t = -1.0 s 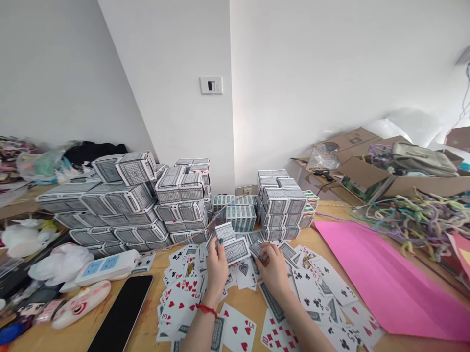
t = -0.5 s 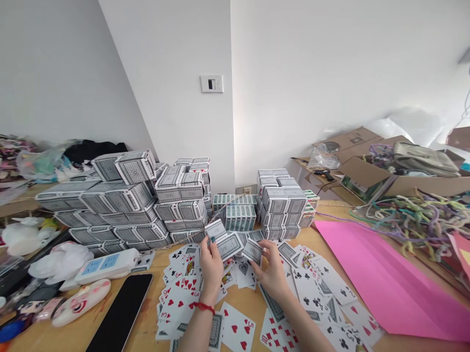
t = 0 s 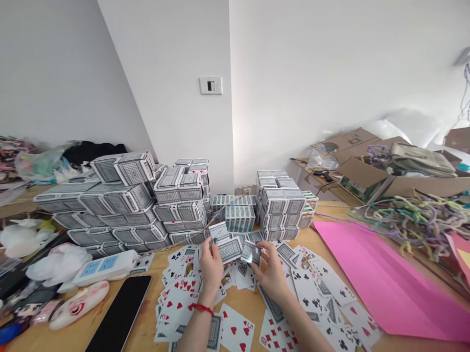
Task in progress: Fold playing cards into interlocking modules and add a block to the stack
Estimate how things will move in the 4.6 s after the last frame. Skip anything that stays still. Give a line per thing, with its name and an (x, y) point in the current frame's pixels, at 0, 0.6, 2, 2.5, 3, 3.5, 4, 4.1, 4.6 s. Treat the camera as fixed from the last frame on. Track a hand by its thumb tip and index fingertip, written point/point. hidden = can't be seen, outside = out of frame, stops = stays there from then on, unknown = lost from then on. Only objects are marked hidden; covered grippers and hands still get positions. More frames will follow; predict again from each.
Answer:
folded playing-card module: (227, 245) (229, 250) (241, 254) (241, 255) (241, 252) (238, 245) (242, 249) (242, 251) (242, 267)
grey-backed playing card: (288, 254) (288, 254) (288, 254) (288, 254) (288, 254) (286, 250) (277, 251) (276, 250) (279, 235)
left hand: (214, 243)/(211, 237) (218, 243)/(217, 235) (232, 247)/(227, 240) (230, 248)/(227, 241) (229, 246)/(230, 241) (225, 242)/(224, 238) (231, 244)/(231, 245) (231, 244)/(230, 244) (236, 246)/(234, 243)
right hand: (256, 263)/(257, 248) (255, 264)/(257, 250) (255, 255)/(253, 257) (252, 255)/(252, 259) (256, 252)/(253, 245) (281, 248)/(283, 242) (274, 256)/(278, 246) (273, 253)/(279, 247) (285, 239)/(282, 238)

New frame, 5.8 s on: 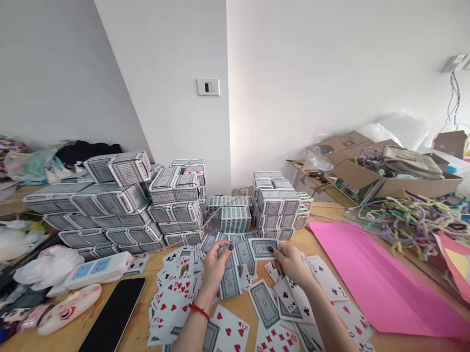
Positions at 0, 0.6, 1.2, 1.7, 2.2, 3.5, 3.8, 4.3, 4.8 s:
grey-backed playing card: (264, 248) (265, 252) (262, 256) (259, 257) (256, 259) (250, 260) (251, 259) (246, 252) (250, 255)
left hand: (231, 247)/(231, 245) (231, 249)/(233, 247) (231, 248)/(235, 245) (232, 249)/(237, 248) (232, 249)/(238, 248) (236, 252)/(238, 253) (239, 254)/(238, 251) stops
right hand: (271, 247)/(276, 261) (270, 252)/(281, 263) (265, 255)/(274, 265) (259, 257)/(266, 265) (258, 255)/(264, 266) (255, 254)/(262, 266) (255, 253)/(260, 264) (254, 259)/(255, 244) (256, 252)/(253, 247)

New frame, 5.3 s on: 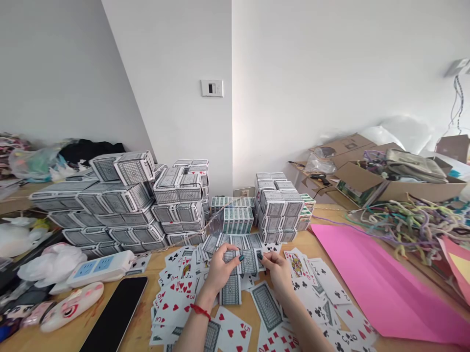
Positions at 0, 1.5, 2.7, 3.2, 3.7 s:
folded playing-card module: (233, 276) (235, 278) (236, 270) (240, 253) (241, 244)
left hand: (238, 255)/(238, 254) (241, 256)/(239, 255) (232, 247)/(230, 239) (230, 248)/(226, 234) (237, 250)/(236, 246)
right hand: (260, 255)/(261, 262) (257, 257)/(255, 251) (267, 251)/(255, 261) (257, 257)/(259, 264) (288, 250)/(292, 245)

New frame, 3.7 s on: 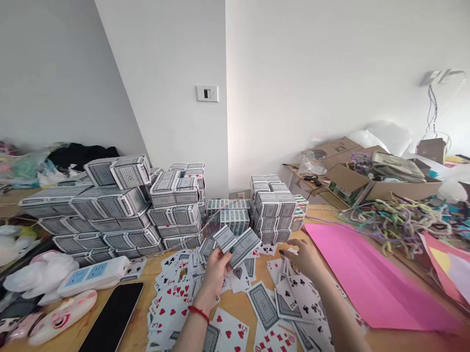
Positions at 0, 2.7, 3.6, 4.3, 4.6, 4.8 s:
grey-backed face card: hidden (221, 312) (251, 263) (246, 270) stops
left hand: (233, 251)/(233, 247) (227, 249)/(226, 248) (230, 253)/(228, 249) (232, 256)/(227, 257) stops
right hand: (283, 250)/(287, 245) (224, 322)/(218, 315) (251, 263)/(250, 258) (245, 268)/(243, 267) (245, 272)/(246, 275) (246, 274)/(246, 277)

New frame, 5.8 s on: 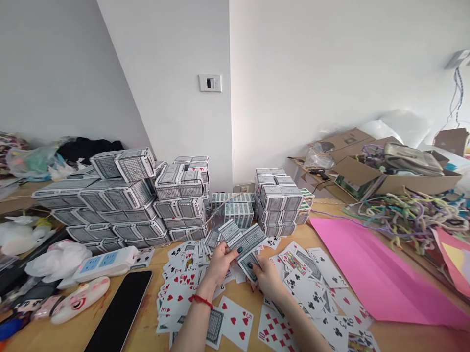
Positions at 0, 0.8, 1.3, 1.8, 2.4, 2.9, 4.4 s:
folded playing-card module: (243, 241) (238, 239) (240, 240) (245, 243) (246, 244) (247, 244) (241, 251)
grey-backed face card: (250, 266) (256, 258) (258, 256) (260, 258) (259, 259) (259, 260) (250, 268)
left hand: (241, 249)/(239, 246) (229, 244)/(229, 247) (232, 244)/(228, 255) (237, 246)/(236, 254) (239, 248)/(228, 265) (237, 248)/(237, 252) (224, 240)/(229, 244)
right hand: (249, 265)/(250, 272) (258, 254)/(257, 254) (258, 253)/(257, 256) (259, 252)/(258, 256) (259, 252)/(259, 259) (257, 253)/(257, 257) (247, 261)/(248, 265)

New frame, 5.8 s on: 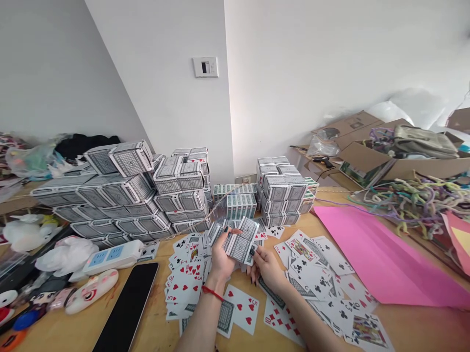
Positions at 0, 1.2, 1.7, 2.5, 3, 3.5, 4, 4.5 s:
folded playing-card module: (241, 241) (247, 235) (249, 234) (247, 232) (250, 252) (247, 251) (253, 250) (253, 250)
left hand: (228, 231)/(235, 233) (248, 240)/(247, 232) (250, 241)/(248, 227) (245, 237)/(246, 245) (223, 229)/(240, 222) (226, 230)/(229, 221) (236, 233)/(244, 230) (244, 238)/(246, 227)
right hand: (251, 250)/(253, 261) (254, 249)/(258, 233) (258, 245)/(255, 240) (253, 249)/(253, 254) (265, 244)/(262, 239) unknown

